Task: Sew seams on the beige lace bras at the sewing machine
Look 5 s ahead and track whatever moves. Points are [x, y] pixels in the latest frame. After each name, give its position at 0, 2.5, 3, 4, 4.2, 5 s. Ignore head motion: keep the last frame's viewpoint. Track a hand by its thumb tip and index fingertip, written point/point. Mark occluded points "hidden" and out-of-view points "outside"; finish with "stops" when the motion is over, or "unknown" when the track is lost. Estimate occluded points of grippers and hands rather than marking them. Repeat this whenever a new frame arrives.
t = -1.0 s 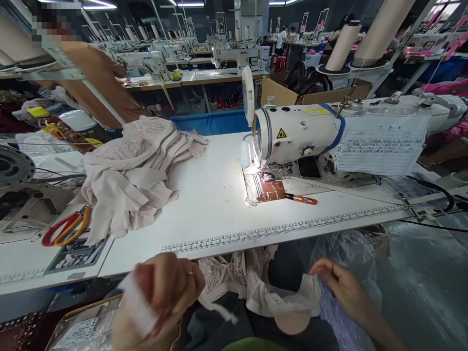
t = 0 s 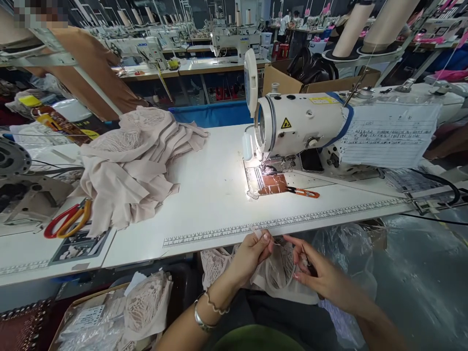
beige lace bra: [276, 270] [274, 265] [276, 261] [255, 228] [259, 235] [283, 212]
left hand: [275, 232]/[272, 251] [270, 312]/[275, 288] [284, 278]/[282, 268] [232, 220]/[250, 214] [223, 215]/[236, 203] [272, 213]/[279, 201]
right hand: [291, 267]/[282, 236] [331, 169]/[326, 166] unknown

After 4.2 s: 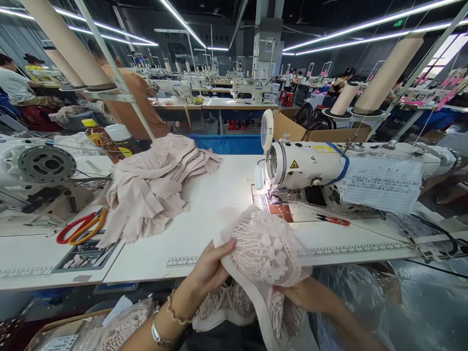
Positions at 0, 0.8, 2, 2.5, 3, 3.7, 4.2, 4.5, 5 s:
beige lace bra: [266, 263] [287, 243] [278, 235] [277, 237] [276, 236] [278, 233] [273, 224] stops
left hand: [234, 239]/[245, 229] [277, 243]/[283, 231] [273, 226]/[271, 210] [271, 226]/[270, 208] [272, 224]/[269, 207] [268, 225]/[272, 217] [263, 213]/[260, 216] [268, 222]/[266, 221] [272, 226]/[267, 222]

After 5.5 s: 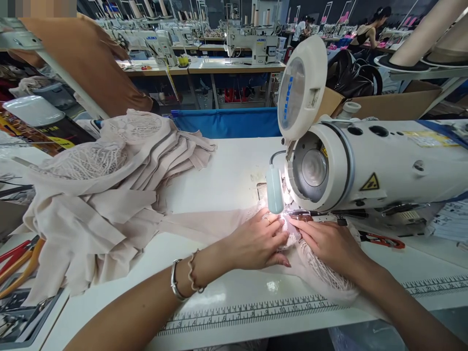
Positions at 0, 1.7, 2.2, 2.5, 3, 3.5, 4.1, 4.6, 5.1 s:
beige lace bra: [297, 250] [295, 241] [290, 233] [289, 228] [286, 225] [295, 238] [292, 238] stops
left hand: [297, 270]/[283, 238] [294, 254]/[283, 230] [286, 241]/[281, 221] [276, 229]/[280, 230] [270, 215]/[274, 220] [291, 248]/[287, 223] [278, 239]/[287, 222] [272, 226]/[284, 221] [280, 231]/[285, 232]
right hand: [305, 227]/[289, 220] [316, 231]/[291, 225] [307, 225]/[287, 218] [312, 226]/[292, 219] [314, 224]/[300, 221] [299, 221]/[306, 223] [307, 226]/[290, 218] [307, 225]/[287, 215] [303, 225]/[287, 217]

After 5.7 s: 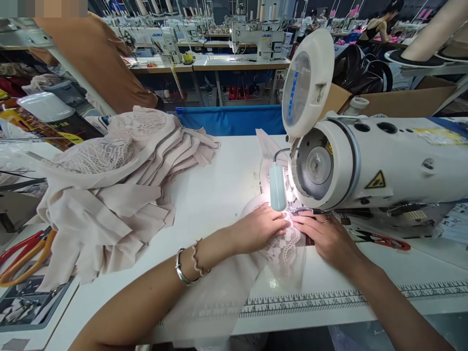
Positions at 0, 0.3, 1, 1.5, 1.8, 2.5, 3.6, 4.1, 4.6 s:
beige lace bra: [279, 238] [275, 234] [266, 208] [260, 199] [256, 198] [256, 195] [252, 180] stops
beige lace bra: [116, 147] [116, 147] [116, 147] [116, 147] [116, 147] [116, 147] [116, 147] [141, 206] outside
left hand: [285, 230]/[285, 232] [279, 221]/[275, 228] [278, 223]/[278, 227] [277, 223]/[276, 231] [288, 233]/[276, 225] [275, 230]/[288, 228] [213, 183]/[204, 161] unknown
right hand: [314, 226]/[289, 224] [311, 226]/[288, 221] [308, 227]/[288, 225] [310, 227]/[288, 226] [310, 226]/[292, 225] [313, 227]/[296, 231] unknown

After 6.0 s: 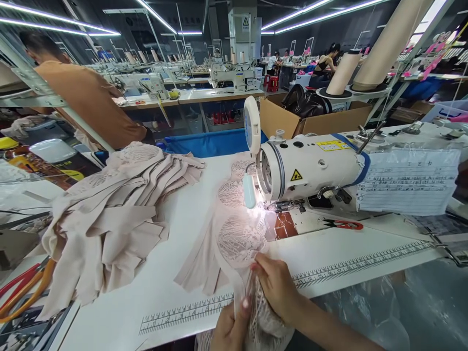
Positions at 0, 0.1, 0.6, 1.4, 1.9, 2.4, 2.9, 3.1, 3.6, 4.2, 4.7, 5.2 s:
beige lace bra: [245, 268] [248, 272] [246, 266] [286, 258] [285, 263] [286, 263] [286, 263] [285, 263] [282, 264] [282, 263] [282, 261] [279, 252]
left hand: [247, 292]/[253, 303] [229, 276]/[246, 274] [222, 231]/[215, 223] [277, 243]/[278, 239] [278, 247]/[270, 224] [278, 246]/[270, 224] [277, 245]/[270, 224] [276, 245]/[269, 224] [276, 246]/[269, 228] [275, 245]/[268, 220] [273, 243]/[271, 227] [262, 232]/[266, 233]
right hand: [254, 261]/[262, 276] [252, 266]/[269, 280] [256, 278]/[256, 281] [277, 218]/[280, 223] [273, 222]/[283, 227] [274, 223]/[279, 225] [272, 222]/[276, 218] [271, 223]/[277, 228] [273, 221]/[270, 220] [274, 222]/[267, 216] [275, 223]/[270, 220] [272, 220]/[267, 221]

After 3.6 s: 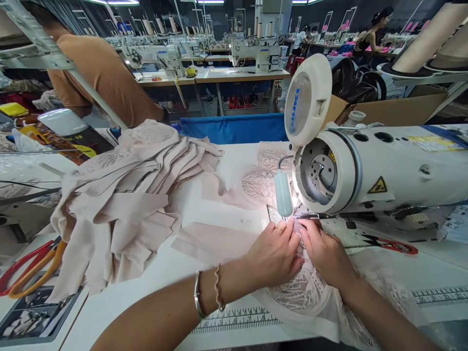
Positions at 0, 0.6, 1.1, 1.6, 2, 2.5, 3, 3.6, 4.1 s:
beige lace bra: [313, 285] [313, 283] [312, 280] [309, 269] [303, 265] [308, 258] [306, 255] [304, 251] [303, 248]
left hand: [303, 259]/[295, 235] [302, 257]/[294, 226] [300, 255]/[297, 234] [287, 240]/[290, 241] [294, 250]/[288, 247] [302, 257]/[295, 246] [307, 271]/[291, 239] [305, 266]/[290, 234] [305, 261]/[289, 234]
right hand: [303, 229]/[297, 226] [303, 230]/[293, 220] [304, 232]/[296, 226] [300, 227]/[292, 226] [309, 248]/[312, 252] [318, 237]/[299, 223] [313, 233]/[296, 226] [315, 230]/[297, 226] [317, 232]/[308, 224]

